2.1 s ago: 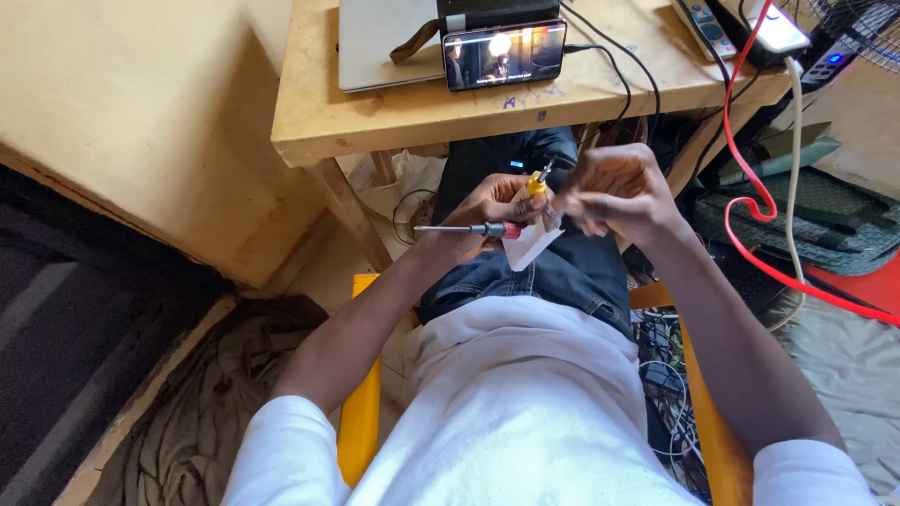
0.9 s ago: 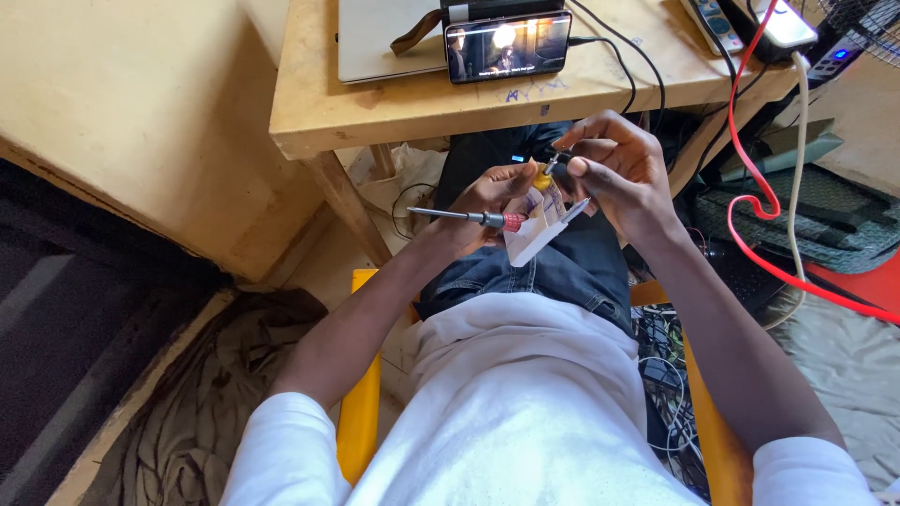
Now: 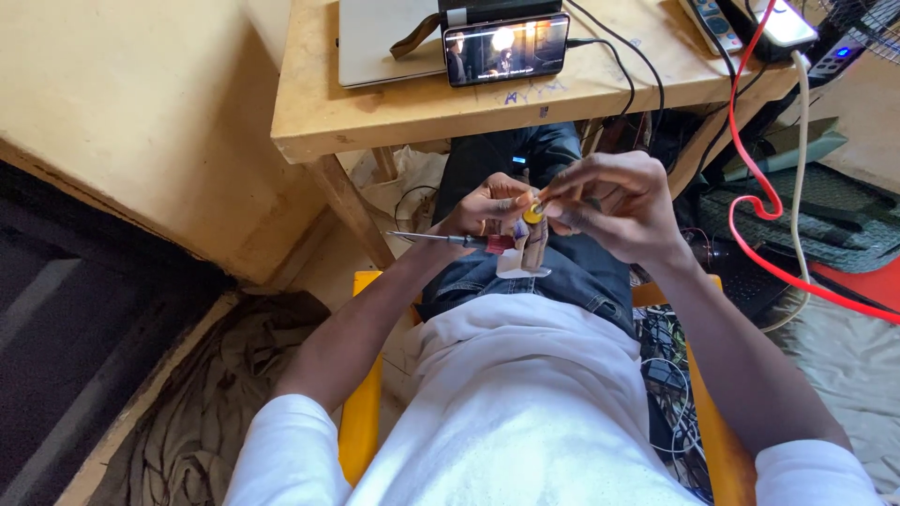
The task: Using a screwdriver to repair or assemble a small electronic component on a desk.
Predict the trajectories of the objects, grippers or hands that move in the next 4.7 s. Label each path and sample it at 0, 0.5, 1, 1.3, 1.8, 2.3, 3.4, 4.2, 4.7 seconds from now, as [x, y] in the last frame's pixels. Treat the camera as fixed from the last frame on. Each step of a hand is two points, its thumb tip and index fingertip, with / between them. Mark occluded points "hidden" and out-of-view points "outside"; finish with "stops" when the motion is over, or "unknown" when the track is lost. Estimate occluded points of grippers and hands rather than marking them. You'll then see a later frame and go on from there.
white holder with red and yellow screwdrivers attached: [525, 246] [520, 259] [526, 252] [526, 224] [526, 216] [530, 211] [534, 210] stops
left hand: [529, 195]/[537, 218] [525, 220]/[541, 235] [531, 209]/[536, 233] [523, 189]/[542, 190] [526, 183]/[540, 185] [540, 188]/[547, 196] [545, 182]/[546, 196] [542, 178]/[543, 186] [537, 169]/[540, 184]
right hand: [543, 210]/[544, 203] [540, 244]/[539, 238] [542, 226]/[538, 219] [544, 216]/[546, 180] [534, 213]/[542, 175] [539, 202]/[543, 176] [537, 203]/[545, 178] [552, 189]/[554, 169] [549, 186]/[550, 170]

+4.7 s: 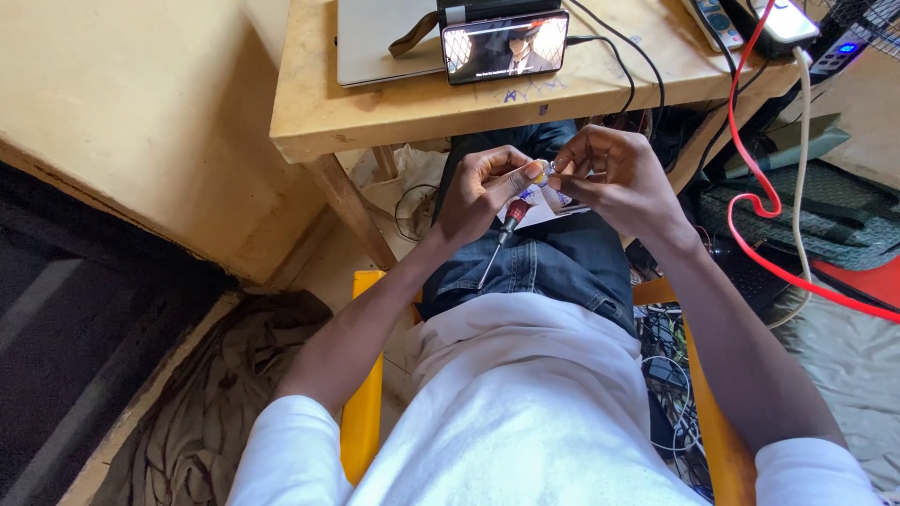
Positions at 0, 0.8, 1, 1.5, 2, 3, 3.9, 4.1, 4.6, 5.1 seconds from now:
white holder with red and yellow screwdrivers attached: [536, 201] [538, 196] [538, 197] [528, 178] [535, 168] stops
left hand: [538, 166]/[541, 181] [538, 163]/[537, 189] [538, 164]/[535, 189] [521, 145]/[522, 175] [527, 150]/[528, 162] [547, 179]/[539, 174] [544, 182]/[539, 163] stops
right hand: [550, 183]/[551, 167] [550, 177]/[550, 177] [552, 175]/[553, 178] [534, 177]/[540, 168] [549, 171]/[555, 159] [545, 167]/[548, 156] [551, 155]/[554, 146] [551, 154]/[553, 148] [550, 160]/[549, 162] [550, 158]/[548, 155]

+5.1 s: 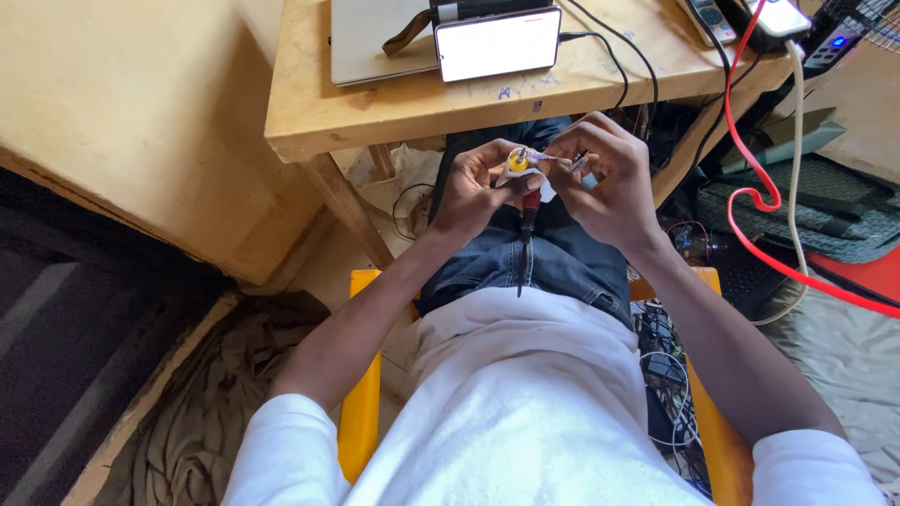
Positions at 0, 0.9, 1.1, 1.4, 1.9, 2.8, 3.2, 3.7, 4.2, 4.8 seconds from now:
left hand: [539, 179]/[532, 157] [538, 180]/[532, 166] [538, 181]/[531, 164] [536, 178]/[529, 162] [538, 176]/[530, 162] [537, 171]/[527, 156] [529, 169]/[526, 155] stops
right hand: [545, 158]/[543, 155] [548, 157]/[544, 156] [548, 162]/[542, 157] [543, 162]/[542, 157] [550, 154]/[544, 152] [544, 162]/[541, 138] [536, 166]/[541, 157] [535, 165]/[539, 160] [535, 170]/[538, 168] [531, 173]/[535, 171]

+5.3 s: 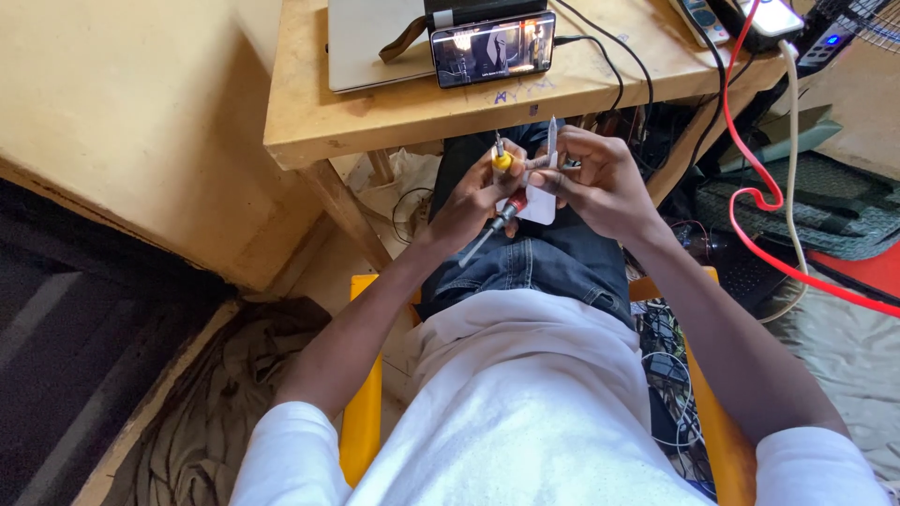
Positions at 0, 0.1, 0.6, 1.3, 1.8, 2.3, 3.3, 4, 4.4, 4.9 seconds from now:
white holder with red and yellow screwdrivers attached: [529, 179] [525, 176] [519, 166] [531, 149] [525, 151] [520, 166] stops
left hand: [523, 166]/[527, 171] [519, 158]/[521, 162] [515, 141]/[517, 148] [509, 179]/[527, 128] [509, 159]/[522, 136] [517, 152]/[517, 135] [511, 151]/[512, 155] [508, 152]/[511, 156] [512, 151]/[513, 152] [514, 153]/[515, 144]
right hand: [527, 176]/[533, 174] [525, 172]/[532, 174] [513, 190]/[528, 163] [533, 167]/[546, 150] [525, 171]/[531, 148] [507, 205]/[510, 155] [499, 204]/[512, 151] [502, 201]/[519, 159] [494, 232]/[507, 147] [501, 222]/[510, 143]

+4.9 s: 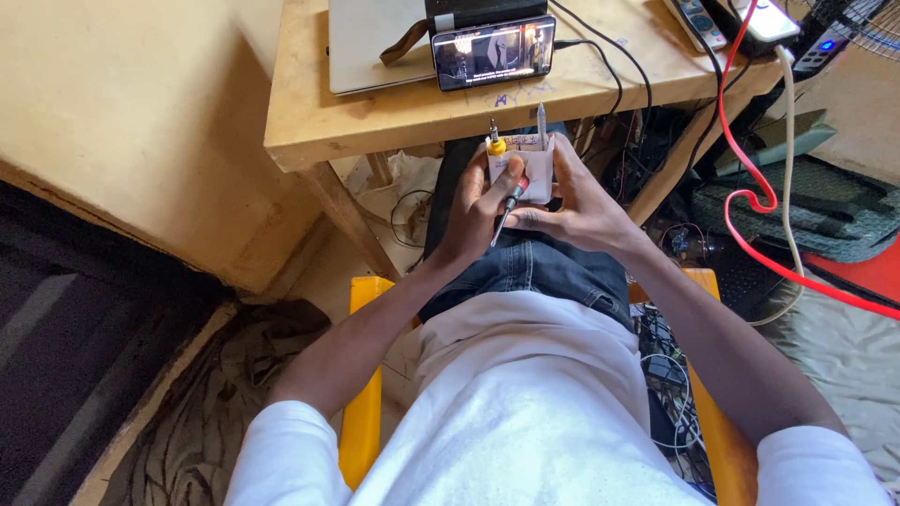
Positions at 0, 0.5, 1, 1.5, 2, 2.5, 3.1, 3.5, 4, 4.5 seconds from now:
left hand: [514, 153]/[515, 144] [523, 177]/[513, 154] [524, 179]/[510, 155] [524, 185]/[514, 160] [516, 187]/[512, 159] [513, 175]/[509, 157] [516, 171]/[513, 152] [515, 173]/[515, 158] [514, 172]/[513, 158] [517, 177]/[516, 165]
right hand: [502, 223]/[511, 143] [498, 216]/[508, 158] [501, 218]/[511, 157] [501, 222]/[512, 167] [511, 210]/[515, 180] [511, 207]/[515, 173] [529, 183]/[528, 166] [531, 176]/[530, 167] [527, 181]/[530, 171] [528, 188]/[536, 175]

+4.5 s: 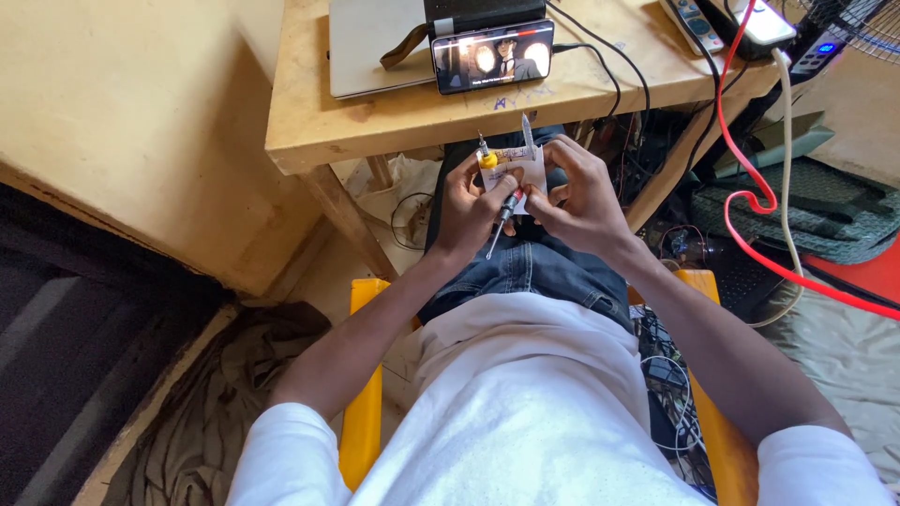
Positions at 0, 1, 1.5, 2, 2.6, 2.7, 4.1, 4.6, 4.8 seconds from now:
left hand: [515, 177]/[513, 165] [522, 179]/[518, 168] [519, 179]/[516, 164] [524, 177]/[520, 162] [528, 174]/[523, 160] [527, 177]/[523, 162] [528, 191]/[533, 166] [515, 185]/[524, 165] [515, 184]/[523, 165]

